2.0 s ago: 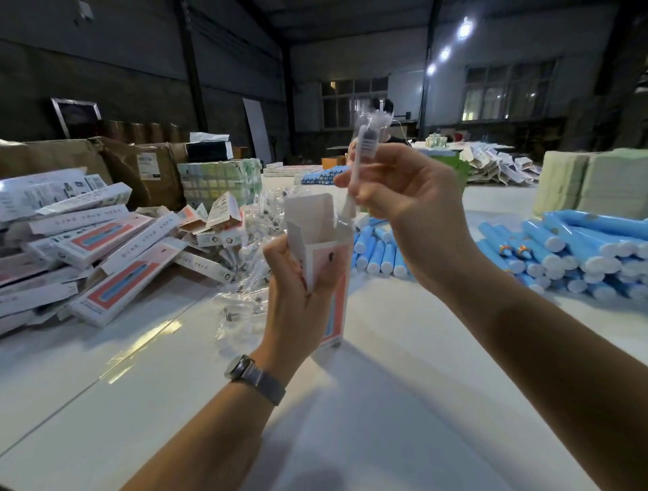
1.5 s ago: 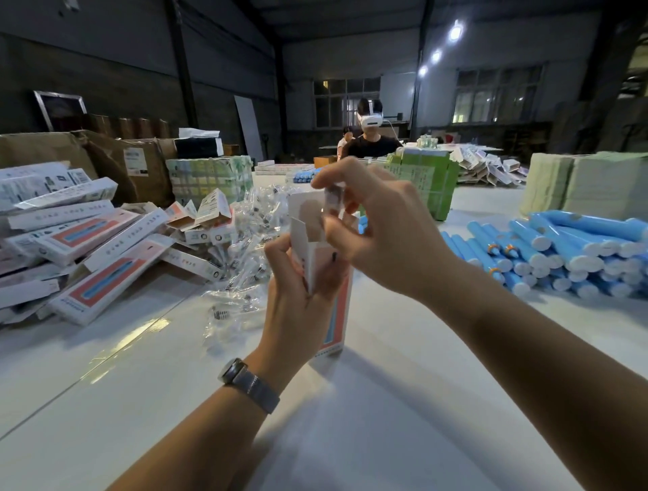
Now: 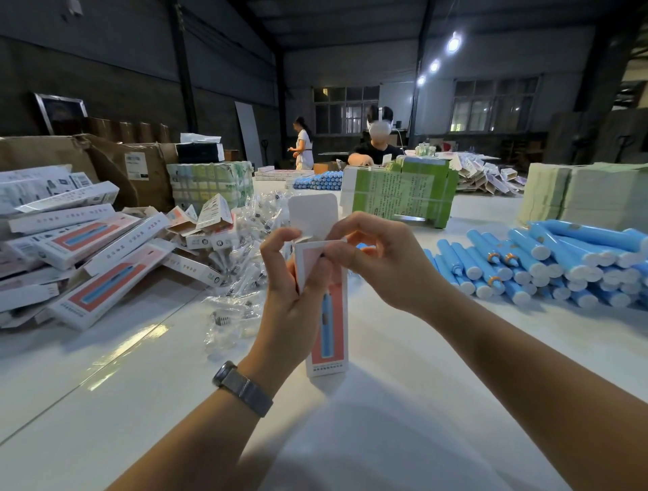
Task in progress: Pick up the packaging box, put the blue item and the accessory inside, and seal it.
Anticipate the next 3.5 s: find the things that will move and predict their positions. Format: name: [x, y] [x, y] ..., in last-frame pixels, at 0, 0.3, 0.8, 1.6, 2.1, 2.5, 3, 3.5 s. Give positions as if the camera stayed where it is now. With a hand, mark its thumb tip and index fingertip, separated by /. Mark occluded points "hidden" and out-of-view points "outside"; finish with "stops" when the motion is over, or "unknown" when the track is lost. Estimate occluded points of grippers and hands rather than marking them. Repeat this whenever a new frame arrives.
white and pink toothbrush box: [325, 304] [327, 309] [332, 309] [332, 309] [336, 308] [341, 310] stops
left hand: [321, 258]/[304, 242] [321, 257]/[306, 242] [329, 260]/[313, 240] [329, 261]/[314, 241] [337, 266]/[317, 226] [351, 270]/[339, 227] [349, 265]/[339, 242] [341, 266]/[322, 212]
right hand: [323, 246]/[328, 245] [321, 250]/[338, 222] [321, 237]/[336, 240] [325, 240]/[319, 236] [332, 239]/[329, 239] [349, 246]/[349, 245] [346, 250]/[345, 250] [332, 239]/[317, 241]

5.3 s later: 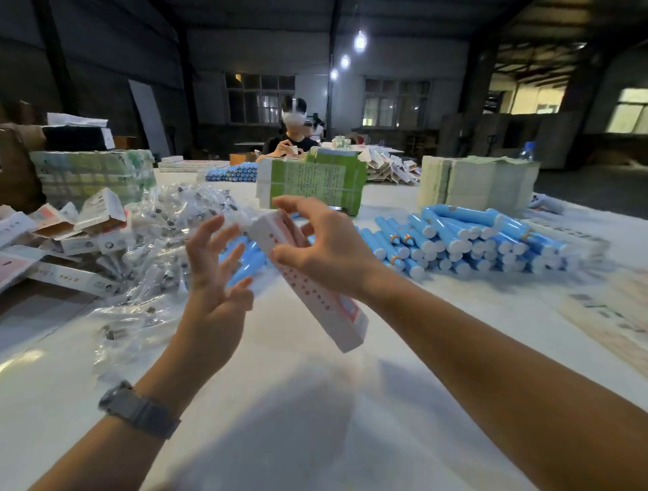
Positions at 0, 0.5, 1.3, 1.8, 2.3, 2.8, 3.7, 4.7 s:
white and pink toothbrush box: [14, 265] [14, 265] [14, 265] outside [82, 234] [238, 260] [231, 287] [201, 258]
blue electric toothbrush handle: hidden hidden hidden hidden hidden [318, 242] [307, 189] [235, 214]

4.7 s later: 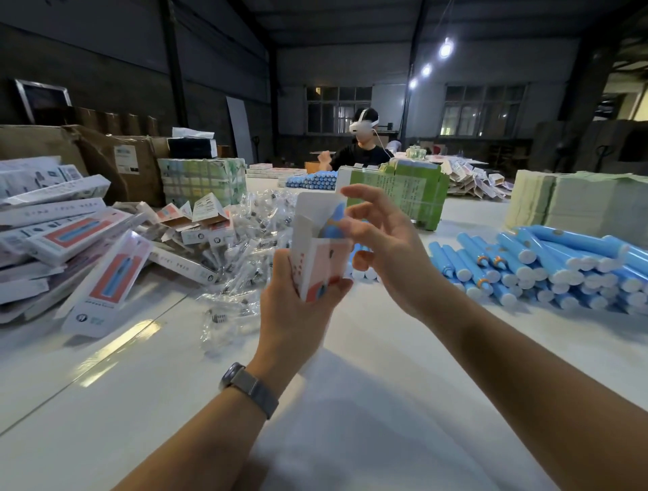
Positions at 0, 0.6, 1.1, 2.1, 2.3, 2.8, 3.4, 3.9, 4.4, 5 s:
white and pink toothbrush box: [317, 265] [249, 240] [319, 263] [346, 280] [355, 305] [354, 308] [360, 311] [363, 313] [370, 315] [370, 319]
left hand: [349, 278]/[309, 266] [294, 244]/[241, 236] [340, 283]/[306, 264] [364, 289]/[323, 267] [349, 277]/[320, 262] [341, 275]/[326, 233] [337, 277]/[337, 241] [340, 276]/[327, 234] [344, 277]/[344, 241] [354, 279]/[341, 227]
right hand: [342, 221]/[336, 194] [285, 300]/[286, 301] [431, 184]/[420, 168] [350, 236]/[348, 239] [348, 254]/[336, 238] [344, 258]/[342, 229] [346, 264]/[354, 244] [347, 260]/[355, 216] [350, 248]/[351, 238] [354, 237]/[358, 237]

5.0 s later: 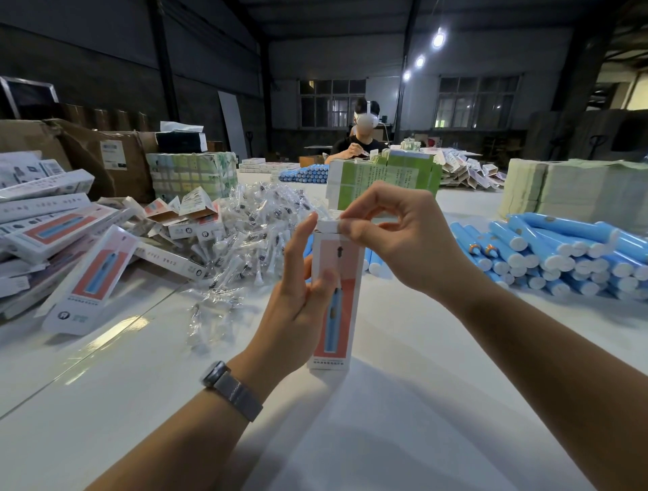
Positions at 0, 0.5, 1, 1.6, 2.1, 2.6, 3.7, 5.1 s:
white and pink toothbrush box: [336, 299] [332, 299] [334, 302] [473, 334] outside hidden hidden hidden
white and pink toothbrush box: [96, 276] [96, 276] [96, 276] hidden hidden hidden [103, 235] [330, 270]
left hand: [338, 267]/[323, 213] [325, 265]/[322, 228] [329, 266]/[320, 238] [384, 316]/[358, 244] unknown
right hand: [338, 224]/[342, 223] [340, 228]/[334, 229] [336, 243]/[332, 235] [408, 295]/[402, 254] outside outside/[641, 260] [212, 253]/[205, 243] [392, 268]/[394, 262]

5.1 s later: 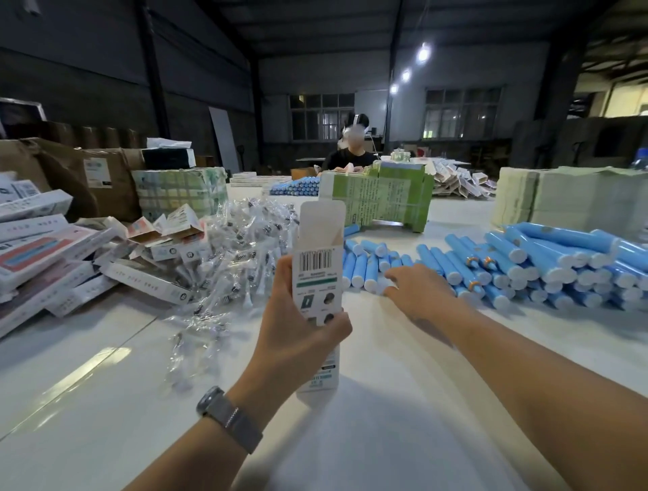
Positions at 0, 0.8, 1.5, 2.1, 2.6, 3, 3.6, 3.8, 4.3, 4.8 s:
white and pink toothbrush box: [319, 309] [323, 307] [312, 302] [312, 303] [317, 302] [233, 270] [197, 248] [240, 277] [298, 278] [299, 278]
blue electric toothbrush handle: [397, 265] [411, 281] [376, 177] [358, 171] hidden hidden hidden hidden hidden hidden
wrapped toothbrush head: hidden hidden hidden hidden hidden hidden [239, 308] [293, 225] [322, 230] hidden
left hand: [349, 318]/[329, 266] [350, 316]/[328, 268] [347, 294]/[316, 267] [345, 292]/[312, 266] [316, 271]/[322, 268] [235, 235]/[217, 235] [197, 225]/[171, 223] [232, 239]/[227, 237] [312, 280]/[287, 270] [315, 282]/[289, 264]
right hand: [388, 285]/[390, 278] [414, 292]/[416, 284] [372, 164]/[368, 163] [332, 195]/[371, 105] [330, 225]/[321, 204] [276, 304]/[268, 290] [244, 310]/[236, 302] [320, 218]/[306, 223] [334, 206]/[331, 208] [289, 246]/[298, 249]

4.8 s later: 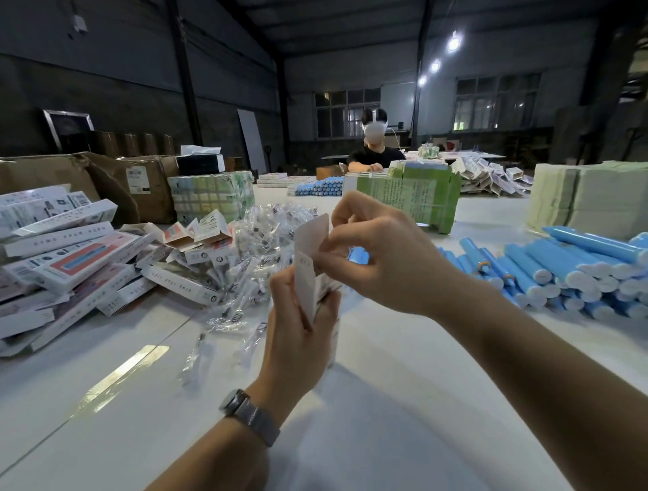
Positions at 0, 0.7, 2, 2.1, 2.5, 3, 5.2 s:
white and pink toothbrush box: [320, 289] [319, 329] [322, 331] [322, 331] [324, 330] [326, 333] hidden
left hand: [335, 292]/[310, 275] [312, 279]/[307, 256] [324, 284]/[304, 245] [328, 284]/[306, 242] [330, 286]/[309, 241] [325, 285]/[315, 258] unknown
right hand: [310, 259]/[319, 261] [322, 273]/[320, 242] [315, 265]/[311, 247] [312, 268]/[311, 254] [314, 257]/[314, 254] [325, 255]/[324, 259] unknown

